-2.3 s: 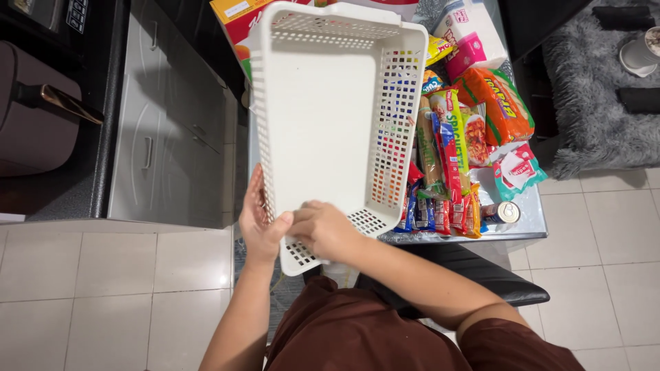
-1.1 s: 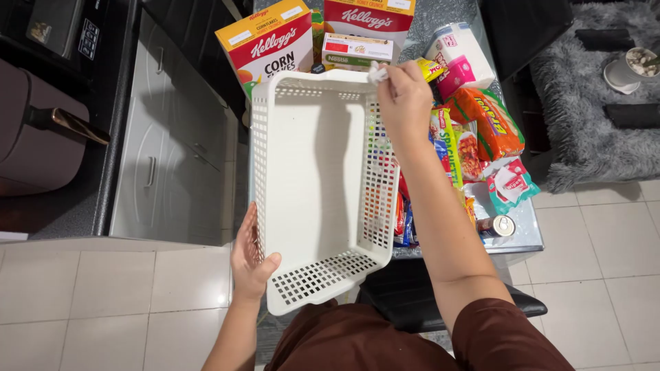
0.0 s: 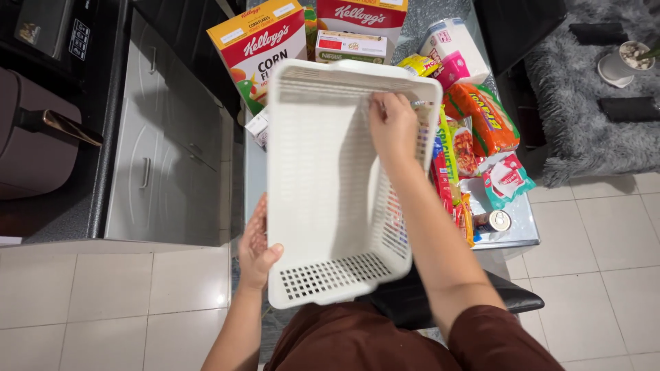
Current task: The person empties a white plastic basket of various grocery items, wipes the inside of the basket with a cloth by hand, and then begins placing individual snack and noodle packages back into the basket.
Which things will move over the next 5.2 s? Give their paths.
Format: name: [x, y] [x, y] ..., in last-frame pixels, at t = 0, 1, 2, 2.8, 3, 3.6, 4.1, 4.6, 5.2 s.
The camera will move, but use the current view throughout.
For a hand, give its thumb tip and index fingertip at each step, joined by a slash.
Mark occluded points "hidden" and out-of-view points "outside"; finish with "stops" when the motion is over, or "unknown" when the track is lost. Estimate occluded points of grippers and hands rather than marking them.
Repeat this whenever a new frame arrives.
white plastic basket: [345, 180] [338, 186] [337, 190] [313, 166] [309, 155] [322, 152] [332, 154] [302, 175] [251, 226]
crumpled white wipe: hidden [373, 97] [374, 105] [328, 193] [317, 214] [269, 233] hidden hidden [478, 186]
left hand: [280, 243]/[266, 199] [287, 253]/[265, 205] [278, 252]/[261, 207] [256, 233]/[237, 192] [254, 231]/[235, 190] [259, 229]/[248, 192] [269, 224]/[254, 186] [252, 241]/[231, 201] [200, 270]/[200, 241]
right hand: [370, 106]/[371, 101] [366, 126]/[369, 95] [371, 144]/[373, 109] [321, 244]/[307, 243] [332, 228]/[325, 225] [281, 251]/[263, 245] [300, 258]/[284, 259] [342, 244]/[339, 244] [490, 185]/[483, 178]

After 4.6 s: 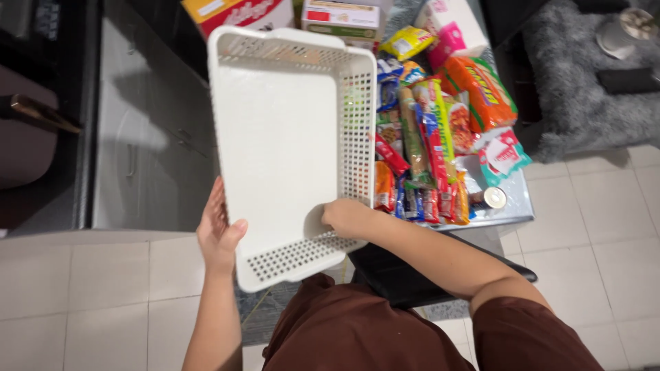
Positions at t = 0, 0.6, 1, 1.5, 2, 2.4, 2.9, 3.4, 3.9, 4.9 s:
white plastic basket: [292, 153] [245, 208] [244, 225] [264, 224] [288, 213] [292, 195] [297, 191] stops
crumpled white wipe: hidden [473, 159] [479, 173] stops
red Pancit Canton noodle packet: [384, 187] [384, 187] [384, 187] [384, 187] [384, 187] [384, 187] [384, 187] [378, 178] [381, 189] [359, 193]
left hand: [242, 222]/[219, 182] [192, 253]/[191, 225] [191, 261]/[194, 241] [212, 262]/[225, 253] [238, 246]/[245, 234] [245, 221]/[238, 210] [359, 198]/[347, 165] [392, 207]/[376, 165] [364, 191]/[369, 176] [320, 178]/[323, 174]
right hand: [336, 223]/[334, 223] [486, 158]/[479, 151] [497, 160]/[497, 156] [489, 135]/[489, 130] [390, 173]/[389, 169] [435, 157]/[433, 151] [454, 153]/[456, 154] [469, 151]/[465, 159] [448, 157]/[442, 162] [397, 176]/[382, 178]

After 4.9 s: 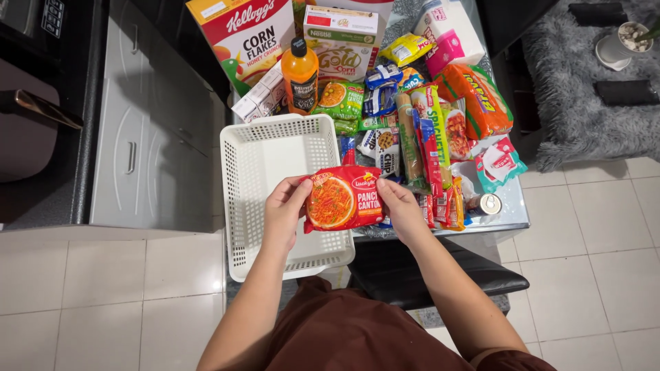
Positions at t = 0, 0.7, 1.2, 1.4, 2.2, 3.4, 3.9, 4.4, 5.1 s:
red Pancit Canton noodle packet: [344, 199] [348, 198] [348, 198] [347, 198] [349, 195] [351, 188] [349, 190] [349, 189] [343, 212]
left hand: [305, 183]/[309, 180] [298, 179]/[306, 177] [296, 176]/[305, 175] [298, 178]/[307, 176] [306, 185]/[316, 187] [312, 185]/[318, 203] [307, 184]/[313, 199] [305, 191]/[311, 192] [333, 196]/[329, 200]
right hand: [382, 183]/[368, 185] [386, 185]/[379, 186] [392, 180]/[385, 183] [389, 178]/[384, 183] [376, 197]/[369, 174] [392, 181]/[391, 199] [393, 185]/[388, 200] [390, 195]/[382, 197] [354, 219]/[359, 166]

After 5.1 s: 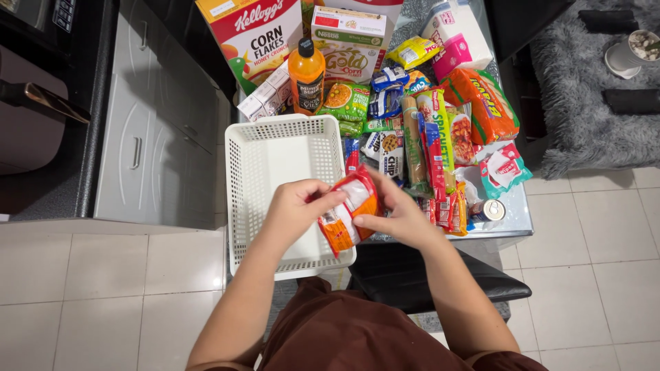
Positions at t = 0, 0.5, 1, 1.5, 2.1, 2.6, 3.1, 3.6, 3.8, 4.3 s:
red Pancit Canton noodle packet: [349, 212] [352, 208] [355, 185] [355, 187] [338, 197] [334, 211] [319, 203] [332, 202] [334, 203] [333, 213]
left hand: [339, 196]/[335, 200] [323, 180]/[327, 175] [336, 209]/[331, 188] [329, 206]/[327, 180] [322, 185]/[326, 163] [324, 188]/[334, 168] [320, 167]/[331, 174] [330, 205]/[349, 208] [341, 211]/[358, 230] [336, 207]/[361, 244]
right hand: [359, 219]/[366, 166] [355, 212]/[360, 185] [375, 194]/[372, 171] [373, 199]/[376, 175] [401, 195]/[397, 176] [388, 194]/[382, 195] [375, 191]/[369, 197] [387, 178]/[376, 188] [390, 174]/[381, 187] [382, 181]/[377, 187]

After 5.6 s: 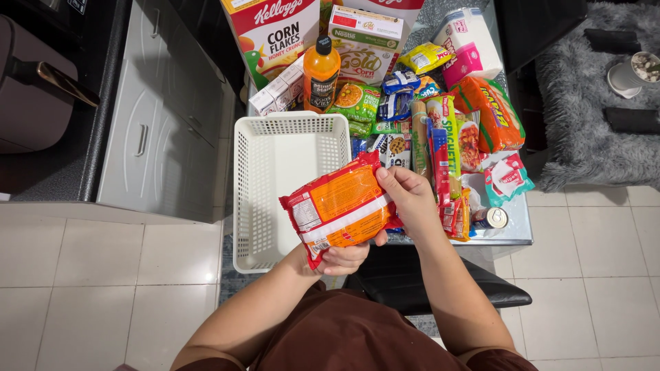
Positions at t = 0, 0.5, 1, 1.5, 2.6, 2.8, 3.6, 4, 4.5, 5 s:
white plastic basket: [292, 192] [292, 192] [297, 195] [309, 199] stops
red Pancit Canton noodle packet: [340, 208] [293, 215] [252, 232] [251, 226] [247, 222] [247, 222] [247, 222] [256, 239] [248, 222] [249, 223]
green Pancit Canton noodle packet: [355, 100] [355, 100] [355, 100] [355, 100] [364, 123] [347, 160] [326, 195] [294, 224] [275, 244] [272, 244]
left hand: [342, 197]/[375, 243] [295, 202]/[282, 205] [264, 230]/[241, 225] [271, 229]/[255, 199] [310, 179]/[306, 163] [318, 163]/[322, 159] [292, 198]/[290, 207] [259, 223]/[255, 210] [276, 244]/[258, 209] [282, 229]/[264, 200]
right hand: [383, 171]/[377, 185] [361, 193]/[359, 193] [347, 246]/[347, 217] [351, 177]/[356, 171] [399, 139]/[403, 141] [387, 177]/[390, 172] [365, 174]/[360, 169] [310, 203]/[304, 203] [281, 214]/[276, 201] [372, 132]/[369, 140]

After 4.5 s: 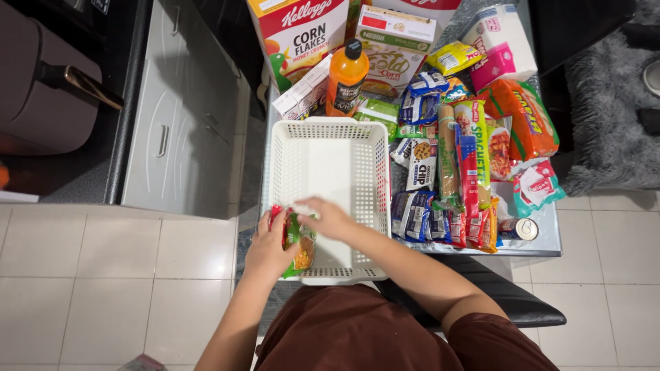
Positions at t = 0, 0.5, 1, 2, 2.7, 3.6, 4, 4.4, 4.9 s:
red Pancit Canton noodle packet: [276, 225] [277, 226] [277, 227] [277, 227] [282, 256] [289, 252] [281, 229] [284, 227] [287, 239]
green Pancit Canton noodle packet: [377, 112] [377, 112] [404, 104] [367, 205] [345, 247] [318, 250] [329, 253] [328, 256] [326, 269]
dark blue snack packet: [411, 214] [411, 214] [411, 214] [411, 214] [411, 214] [411, 214] [411, 214] [411, 214] [432, 225]
left hand: [299, 245]/[281, 209] [305, 230]/[287, 201] [323, 210]/[312, 187] [353, 198]/[351, 182] [303, 202]/[300, 197] [309, 221]/[288, 202] [329, 235]/[324, 217] [337, 234]/[330, 212] [366, 241]/[362, 219]
right hand: [303, 214]/[298, 201] [395, 131]/[391, 139] [395, 123]/[402, 123] [385, 182]/[382, 166] [353, 240]/[338, 229] [321, 255]/[326, 215] [331, 248]/[338, 216] [434, 216]/[442, 217] [419, 231]/[432, 236]

